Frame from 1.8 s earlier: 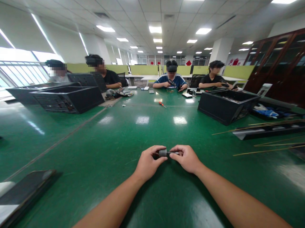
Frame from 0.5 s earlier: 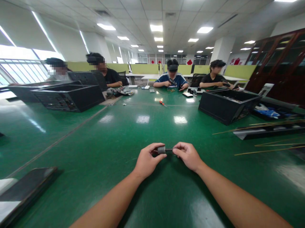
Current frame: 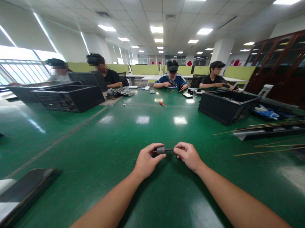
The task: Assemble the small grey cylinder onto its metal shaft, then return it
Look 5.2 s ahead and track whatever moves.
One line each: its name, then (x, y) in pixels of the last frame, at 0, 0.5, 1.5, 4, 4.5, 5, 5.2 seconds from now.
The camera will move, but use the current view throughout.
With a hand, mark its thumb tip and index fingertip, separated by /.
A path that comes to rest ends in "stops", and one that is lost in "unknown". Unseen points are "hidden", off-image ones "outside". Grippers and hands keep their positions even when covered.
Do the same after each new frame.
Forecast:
small grey cylinder with metal shaft: (162, 150) (161, 150) (151, 144) (72, 198) (72, 198) (82, 177) (134, 153)
right hand: (174, 149)/(174, 152) (175, 148)/(176, 152) (182, 140)/(179, 147) (170, 164)/(162, 166) (169, 164)/(161, 167) (169, 165)/(161, 167) (170, 162)/(162, 158)

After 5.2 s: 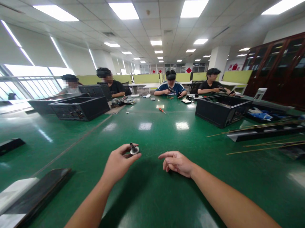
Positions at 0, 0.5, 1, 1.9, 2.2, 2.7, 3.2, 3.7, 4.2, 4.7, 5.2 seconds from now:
small grey cylinder with metal shaft: (134, 150) (158, 153) (158, 154) (159, 154) (159, 154) (158, 154) stops
left hand: (142, 153)/(139, 147) (163, 159)/(163, 149) (163, 160)/(164, 153) (163, 160)/(164, 153) (164, 160)/(164, 153) (163, 160)/(163, 153) (163, 160)/(163, 152) (163, 159)/(163, 152) (163, 159)/(163, 152) (163, 159)/(163, 152) (162, 157)/(162, 150)
right hand: (165, 160)/(159, 158) (167, 161)/(165, 147) (167, 160)/(166, 154) (167, 158)/(167, 156) (168, 158)/(167, 156) (168, 157)/(167, 156) (168, 157)/(168, 157) (168, 156)/(168, 157) (168, 157)/(168, 157) (168, 154)/(169, 159) (169, 155)/(170, 153)

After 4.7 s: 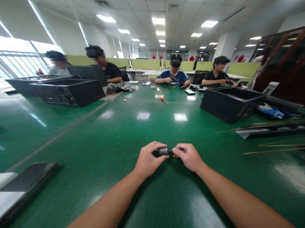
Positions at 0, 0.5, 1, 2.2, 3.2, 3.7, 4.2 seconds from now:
small grey cylinder with metal shaft: (164, 151) (162, 150) (160, 146) (75, 199) (75, 199) (75, 199) (72, 193)
left hand: (167, 156)/(168, 148) (165, 154)/(165, 146) (164, 149)/(161, 142) (111, 185)/(102, 165) unknown
right hand: (173, 150)/(174, 156) (174, 151)/(174, 149) (184, 137)/(184, 149) (168, 164)/(161, 164) (168, 167)/(159, 166) stops

